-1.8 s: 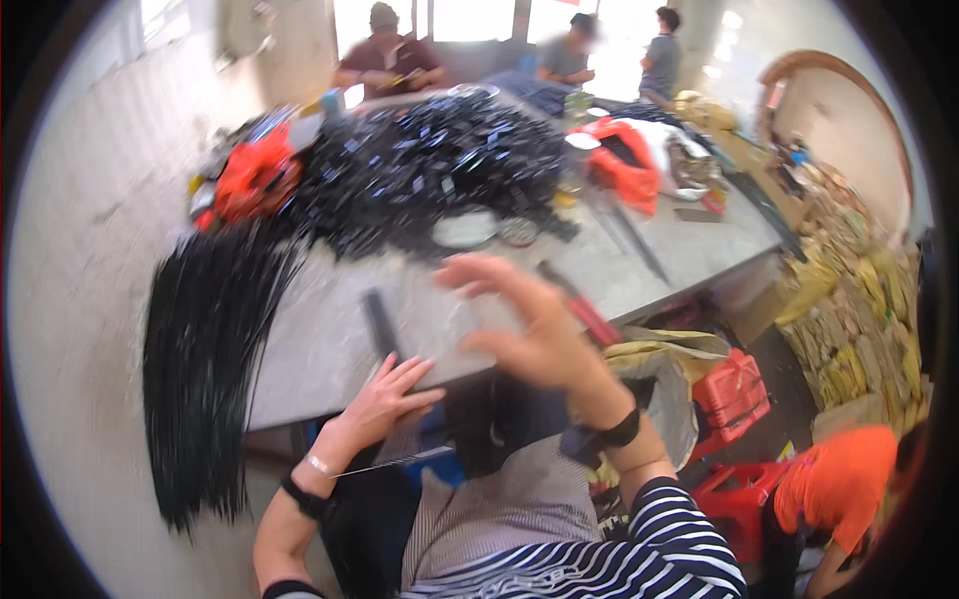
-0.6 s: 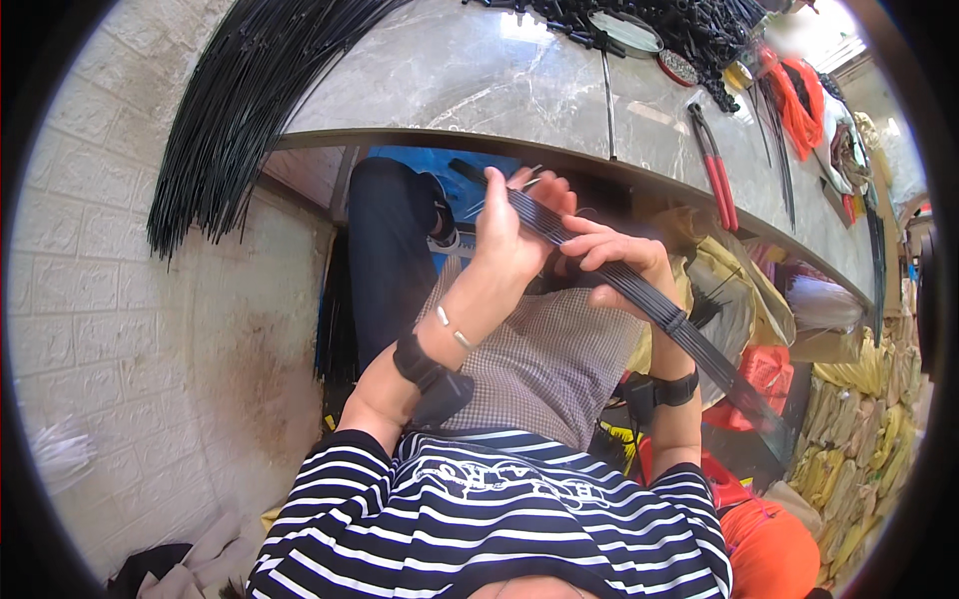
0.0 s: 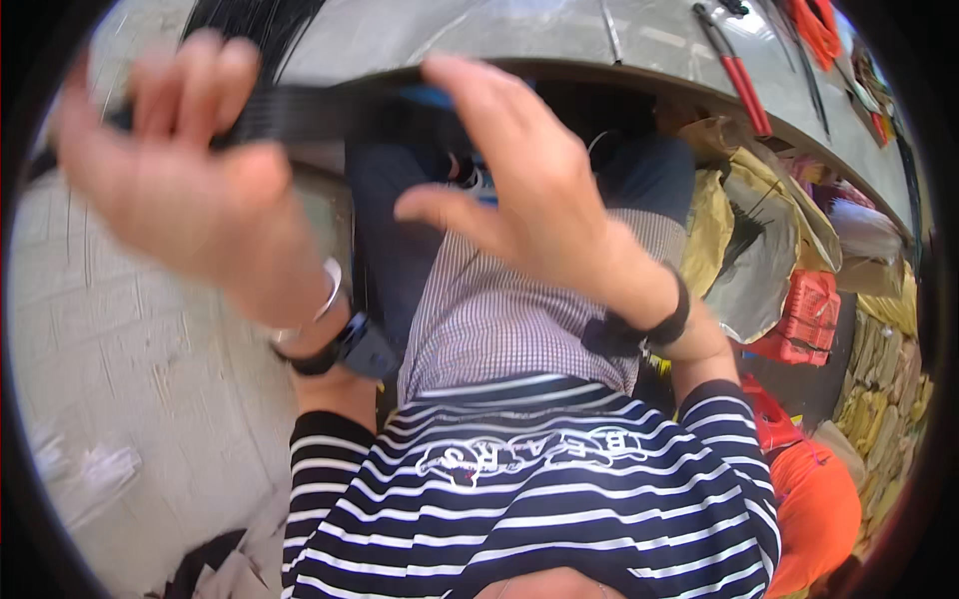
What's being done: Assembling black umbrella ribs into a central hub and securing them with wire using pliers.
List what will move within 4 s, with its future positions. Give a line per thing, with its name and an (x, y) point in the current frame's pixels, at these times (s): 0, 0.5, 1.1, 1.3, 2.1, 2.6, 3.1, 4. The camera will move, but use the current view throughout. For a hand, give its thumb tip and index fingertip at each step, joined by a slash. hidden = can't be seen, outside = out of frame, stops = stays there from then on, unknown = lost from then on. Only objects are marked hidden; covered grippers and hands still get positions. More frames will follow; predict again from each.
bundle of black umbrella ribs threaded with wire: (262, 117) (527, 122) (554, 131) (558, 123) (548, 115) (545, 120) (538, 136) (553, 160)
left hand: (132, 67)/(132, 36) outside (586, 73)/(546, 24) (562, 70)/(482, 17) (568, 64)/(590, 92) (568, 71)/(587, 103) (537, 56)/(565, 91) (550, 109)/(539, 102)
right hand: (424, 182)/(442, 120) (513, 83)/(510, 80) (536, 184)/(530, 181) (537, 188)/(529, 184) (598, 54)/(596, 56) (604, 61)/(593, 66) outside (540, 156)/(534, 157)

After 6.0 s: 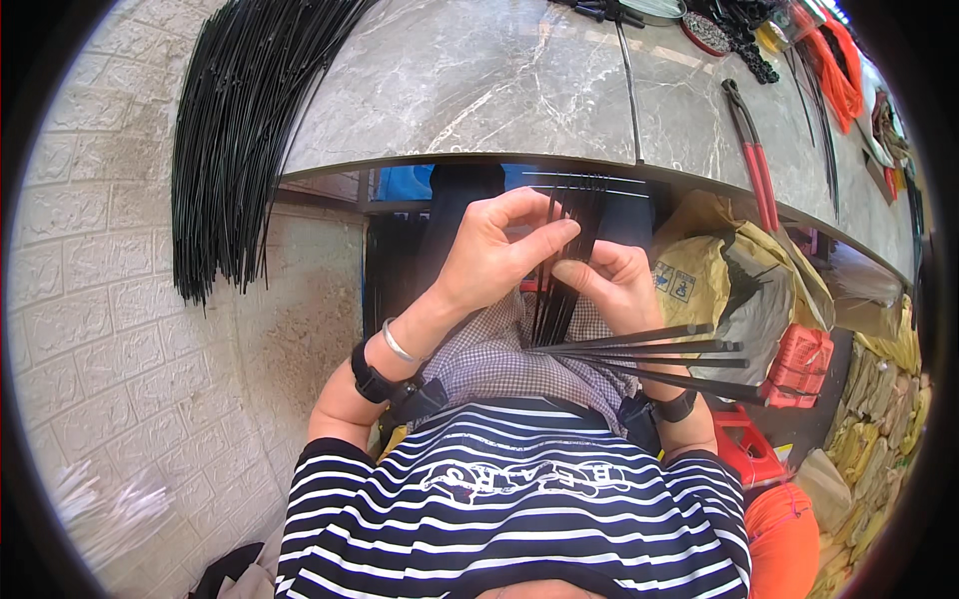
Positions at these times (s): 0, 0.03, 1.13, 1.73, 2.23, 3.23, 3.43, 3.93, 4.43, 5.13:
bundle of black umbrella ribs threaded with wire: (563, 273) (563, 272) (561, 276) (572, 265) (577, 270) (586, 268) (585, 272) (583, 268) stops
black plastic umbrella hub: hidden hidden hidden hidden hidden hidden (594, 14) (604, 21) (561, 12) (535, 121)
left hand: (569, 234)/(563, 231) (569, 234)/(563, 231) (475, 37)/(468, 28) outside (589, 19)/(567, 4) (632, 39)/(624, 25) outside (605, 31)/(586, 21) (565, 19)/(554, 10) (532, 118)/(534, 115)
right hand: (559, 269)/(550, 259) (559, 269)/(550, 259) (557, 269)/(549, 265) (570, 259)/(560, 255) (572, 265)/(562, 262) (584, 263)/(571, 260) (585, 265)/(573, 261) (580, 264)/(568, 262) stops

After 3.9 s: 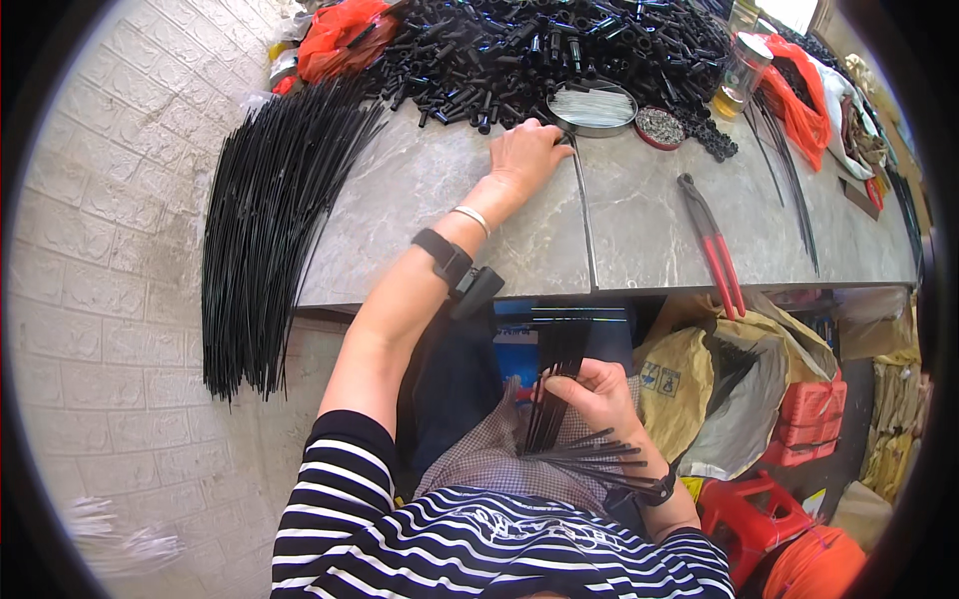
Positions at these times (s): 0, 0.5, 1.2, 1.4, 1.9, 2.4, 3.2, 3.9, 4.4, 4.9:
bundle of black umbrella ribs threaded with wire: (554, 386) (553, 389) (547, 387) (541, 389) (529, 398) (526, 404) (527, 397) stops
black plastic umbrella hub: (565, 139) (525, 139) (491, 270) (477, 285) (477, 305) (475, 313) (482, 305) (471, 300) (478, 303) (487, 306)
left hand: (567, 149)/(551, 141) (529, 144)/(521, 135) (490, 266)/(493, 261) (473, 281)/(488, 275) (469, 304)/(495, 301) (468, 309)/(488, 305) (477, 305)/(501, 303) (465, 296)/(488, 304) (474, 300)/(494, 301) (482, 308)/(505, 305)
right hand: (551, 383)/(541, 382) (551, 384)/(541, 383) (543, 385)/(535, 383) (538, 385)/(530, 383) (526, 390)/(519, 389) stops

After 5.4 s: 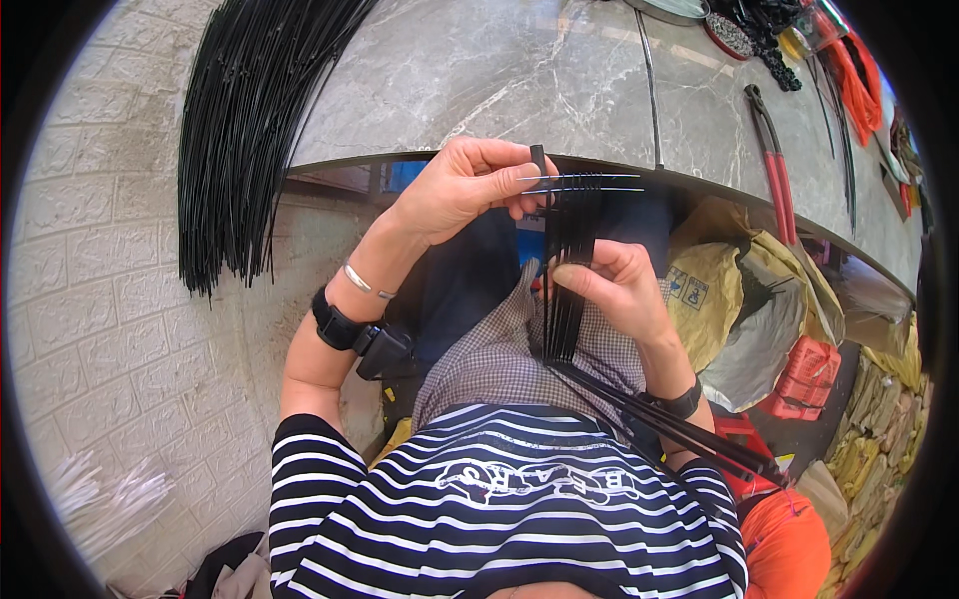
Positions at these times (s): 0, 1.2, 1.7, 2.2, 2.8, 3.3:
left hand: (532, 173)/(552, 172) (547, 201)/(563, 166) (548, 208)/(562, 171) (541, 212)/(555, 172) (532, 212)/(553, 178) (528, 213)/(551, 177)
right hand: (559, 272)/(551, 272) (566, 267)/(559, 270) (558, 279)/(552, 273) (555, 286)/(551, 279) (549, 286)/(541, 274) (546, 288)/(540, 276)

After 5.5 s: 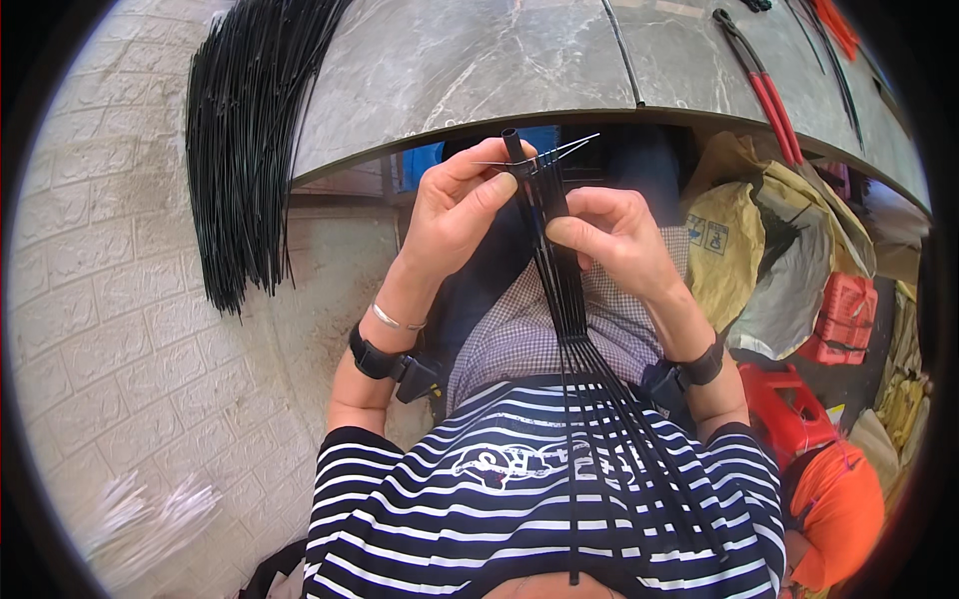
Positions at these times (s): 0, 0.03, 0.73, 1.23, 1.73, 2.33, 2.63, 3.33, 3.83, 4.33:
bundle of black umbrella ribs threaded with wire: (559, 262) (559, 262) (566, 257) (594, 205) (563, 211) (550, 230) (545, 240) (552, 239) (556, 239) (540, 242)
black plastic umbrella hub: (515, 153) (515, 153) (542, 154) (566, 130) (591, 106) (570, 121) (558, 132) (559, 141) (557, 137) (535, 157)
left hand: (507, 184)/(526, 147) (505, 183)/(524, 147) (531, 186)/(556, 155) (598, 163)/(623, 140) (537, 113)/(563, 91) (572, 182)/(575, 124) (553, 187)/(563, 138) (553, 192)/(573, 144) (558, 189)/(568, 142) (548, 210)/(558, 166)
right hand: (551, 231)/(546, 228) (550, 231)/(546, 228) (571, 228)/(528, 206) (607, 207)/(586, 185) (585, 191)/(571, 163) (566, 212)/(561, 183) (568, 222)/(558, 180) (564, 226)/(571, 217) (575, 210)/(571, 191) (553, 234)/(548, 210)

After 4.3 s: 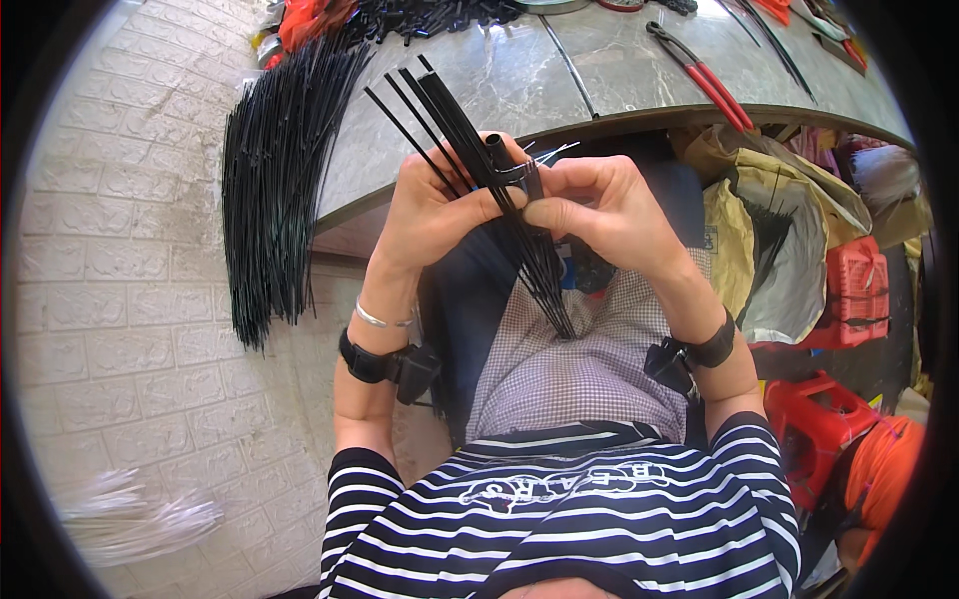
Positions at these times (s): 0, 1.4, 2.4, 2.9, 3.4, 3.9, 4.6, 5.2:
bundle of black umbrella ribs threaded with wire: (518, 228) (528, 233) (519, 235) (520, 236) (517, 240) (503, 240) (507, 239) (500, 248)
black plastic umbrella hub: (502, 157) (510, 147) (500, 146) (496, 149) (500, 156) (481, 160) (487, 160) (478, 170)
left hand: (519, 197)/(521, 161) (525, 190)/(508, 138) (520, 186)/(511, 134) (519, 186)/(504, 134) (511, 196)/(511, 137) (495, 199)/(498, 148) (499, 203)/(505, 147) (486, 209)/(495, 159)
right hand: (528, 218)/(523, 203) (533, 206)/(545, 201) (534, 214)/(534, 197) (525, 210)/(527, 191) (528, 215)/(526, 203) (523, 220)/(518, 209) stops

